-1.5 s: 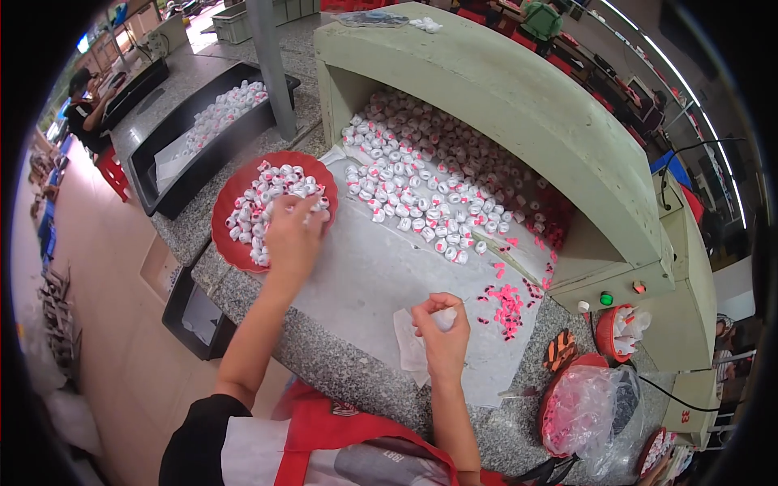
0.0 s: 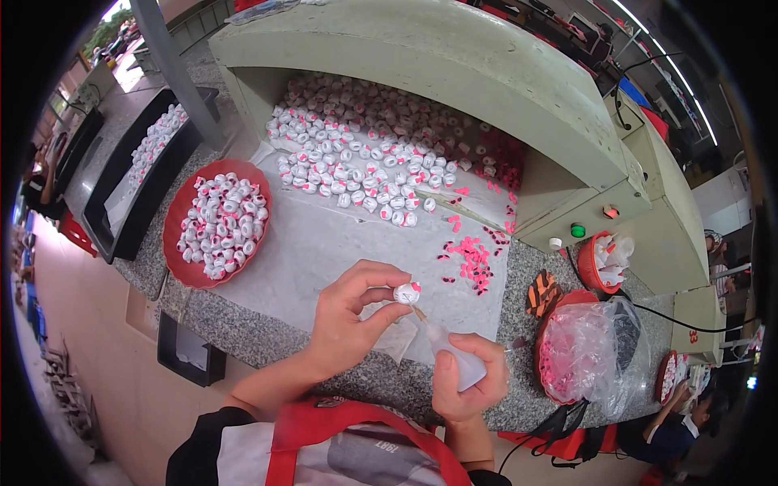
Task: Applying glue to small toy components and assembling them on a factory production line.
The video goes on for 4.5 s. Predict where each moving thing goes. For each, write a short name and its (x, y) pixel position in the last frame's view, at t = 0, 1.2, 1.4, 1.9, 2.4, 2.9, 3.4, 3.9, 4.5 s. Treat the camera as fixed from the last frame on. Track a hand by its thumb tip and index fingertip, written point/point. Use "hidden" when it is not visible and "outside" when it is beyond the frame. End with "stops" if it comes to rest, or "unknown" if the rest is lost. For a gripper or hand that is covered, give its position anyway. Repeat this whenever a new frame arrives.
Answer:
translucent glue squeeze bottle: (457, 360) (457, 358) (483, 311) (465, 322) (452, 331) (454, 314) (454, 324) (419, 314) (427, 312)
white toy cat head: (407, 293) (399, 291) (379, 282) (400, 295) (403, 308) (412, 298) (416, 300) (377, 301) hidden
tiny pink toy sunglasses: hidden hidden hidden (426, 303) (403, 319) (415, 306) (418, 297) hidden hidden
left hand: (402, 305)/(406, 278) (393, 309)/(396, 273) (379, 301)/(381, 270) (398, 308)/(401, 281) (393, 327)/(404, 298) (405, 303)/(414, 287) (403, 306)/(409, 286) (370, 312)/(374, 291) (304, 197)/(294, 185)
right hand: (442, 350)/(462, 336) (452, 345)/(462, 334) (478, 305)/(478, 298) (432, 309)/(439, 302) (411, 321)/(422, 313) (416, 307)/(426, 296) (417, 313)/(430, 294) (382, 307)/(384, 292) (397, 301)/(401, 296)

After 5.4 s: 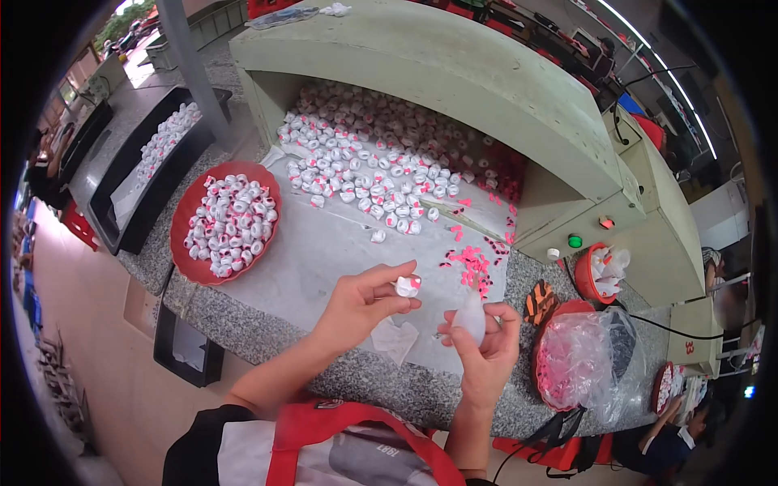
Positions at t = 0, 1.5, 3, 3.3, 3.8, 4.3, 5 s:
translucent glue squeeze bottle: (469, 318) (461, 365) (451, 266) (470, 290) (456, 315) (458, 329) (442, 301)
white toy cat head: (408, 286) (414, 302) (376, 285) (398, 290) (408, 295) (417, 305) (406, 288)
tiny pink toy sunglasses: hidden hidden hidden (452, 269) (409, 301) (420, 314) hidden
left hand: (405, 300)/(412, 263) (407, 314)/(418, 286) (376, 301)/(381, 273) (394, 303)/(398, 276) (403, 307)/(409, 283) (406, 313)/(420, 290) (404, 293)/(411, 279)
right hand: (457, 328)/(481, 305) (451, 355)/(465, 344) (451, 272)/(454, 261) (453, 291)/(457, 282) (416, 305)/(429, 303) (418, 321)/(430, 306) (412, 300)/(420, 288)

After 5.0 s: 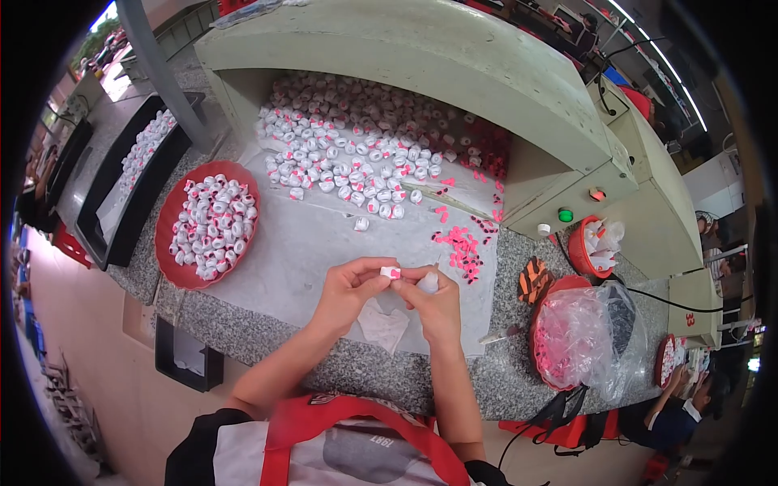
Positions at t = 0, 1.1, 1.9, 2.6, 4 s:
translucent glue squeeze bottle: (428, 283) (375, 295) (470, 341) hidden (453, 351)
white toy cat head: (390, 272) (280, 243) hidden hidden hidden
white toy cat head: (361, 224) (361, 224) (391, 281) stops
left hand: (388, 278)/(394, 263) (273, 249)/(271, 235) (385, 293)/(391, 256) (391, 300)/(390, 270) (385, 300)/(384, 266)
right hand: (397, 284)/(405, 271) (348, 294)/(355, 287) (455, 339)/(478, 311) unknown

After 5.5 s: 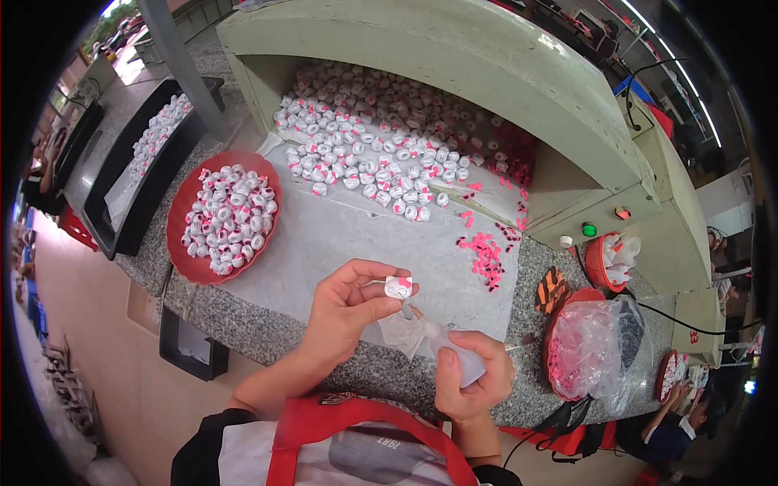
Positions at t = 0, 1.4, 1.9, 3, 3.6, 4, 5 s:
translucent glue squeeze bottle: (457, 356) (481, 301) (460, 315) (470, 327) (421, 303) (423, 307) (479, 370)
white toy cat head: (399, 287) (400, 283) (417, 301) (430, 316) (381, 292) hidden hidden
tiny pink toy sunglasses: hidden (456, 287) (412, 308) hidden hidden hidden hidden
left hand: (396, 304)/(394, 273) (398, 299)/(400, 268) (404, 317)/(417, 293) (422, 325)/(425, 299) (374, 300)/(376, 282) (307, 198)/(297, 190) (420, 313)/(422, 281)
right hand: (444, 349)/(456, 335) (456, 293)/(460, 286) (419, 311)/(433, 306) (432, 324)/(444, 307) (385, 301)/(391, 290) (391, 306)/(394, 293) (465, 357)/(484, 346)

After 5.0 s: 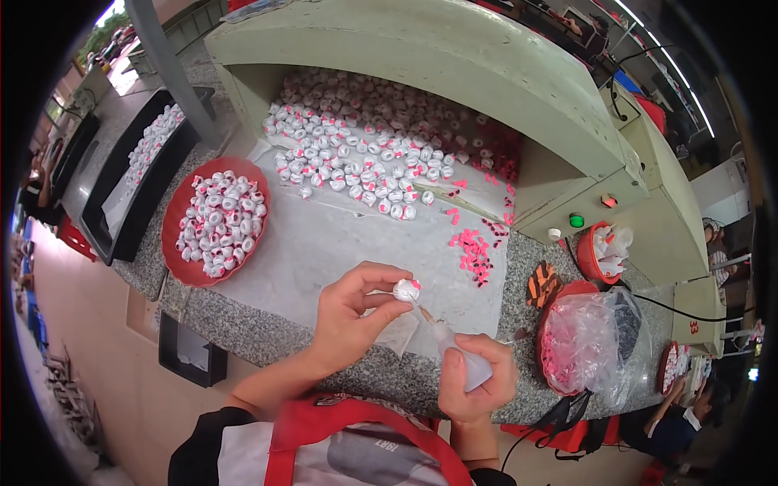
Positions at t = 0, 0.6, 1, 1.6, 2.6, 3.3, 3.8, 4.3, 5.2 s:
translucent glue squeeze bottle: (463, 361) (462, 361) (467, 364) (463, 357) (468, 281) (439, 305) (452, 319) (440, 294) (430, 318)
white toy cat head: (406, 290) (403, 291) (406, 293) (403, 291) (394, 294) (389, 283) (406, 293) (406, 281) (389, 305)
tiny pink toy sunglasses: hidden hidden hidden hidden hidden (390, 291) (411, 303) hidden hidden
left hand: (404, 306)/(404, 274) (398, 305)/(401, 279) (399, 310)/(401, 277) (395, 308)/(395, 276) (393, 308)/(391, 282) (387, 298)/(384, 271) (397, 305)/(403, 282) (401, 284)/(405, 270) (378, 314)/(382, 295)
right hand: (449, 349)/(467, 336) (445, 348)/(458, 339) (450, 352)/(463, 343) (453, 346)/(466, 334) (458, 280)/(462, 270) (401, 294)/(408, 289) (412, 307)/(423, 292) (411, 290)/(419, 279) (392, 313)/(398, 294)

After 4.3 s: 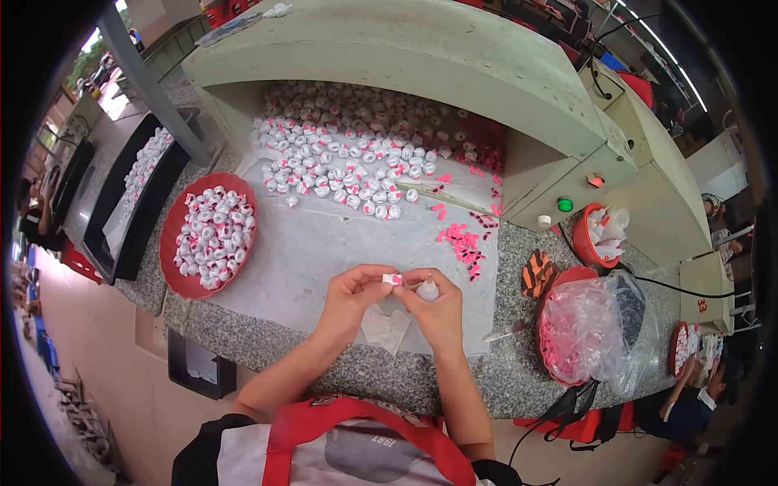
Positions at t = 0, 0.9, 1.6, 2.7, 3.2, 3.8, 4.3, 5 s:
translucent glue squeeze bottle: (428, 290) (414, 314) (378, 291) (449, 339) (437, 344) (428, 346) (441, 351) (457, 331)
white toy cat head: (393, 279) (372, 303) hidden hidden hidden hidden hidden hidden
white toy cat head: (292, 200) (292, 200) (292, 200) (375, 273) (380, 274) (377, 277) stops
left hand: (387, 282)/(391, 268) (362, 313)/(365, 294) (243, 220)/(243, 202) (380, 289)/(379, 253) (378, 292)/(381, 255) (374, 295)/(380, 260) stops
right hand: (399, 288)/(406, 277) (376, 311)/(381, 293) (346, 293)/(351, 261) (431, 333)/(456, 308) (420, 335)/(436, 316) (411, 337)/(423, 320) (422, 341)/(438, 323) (449, 330)/(459, 316)

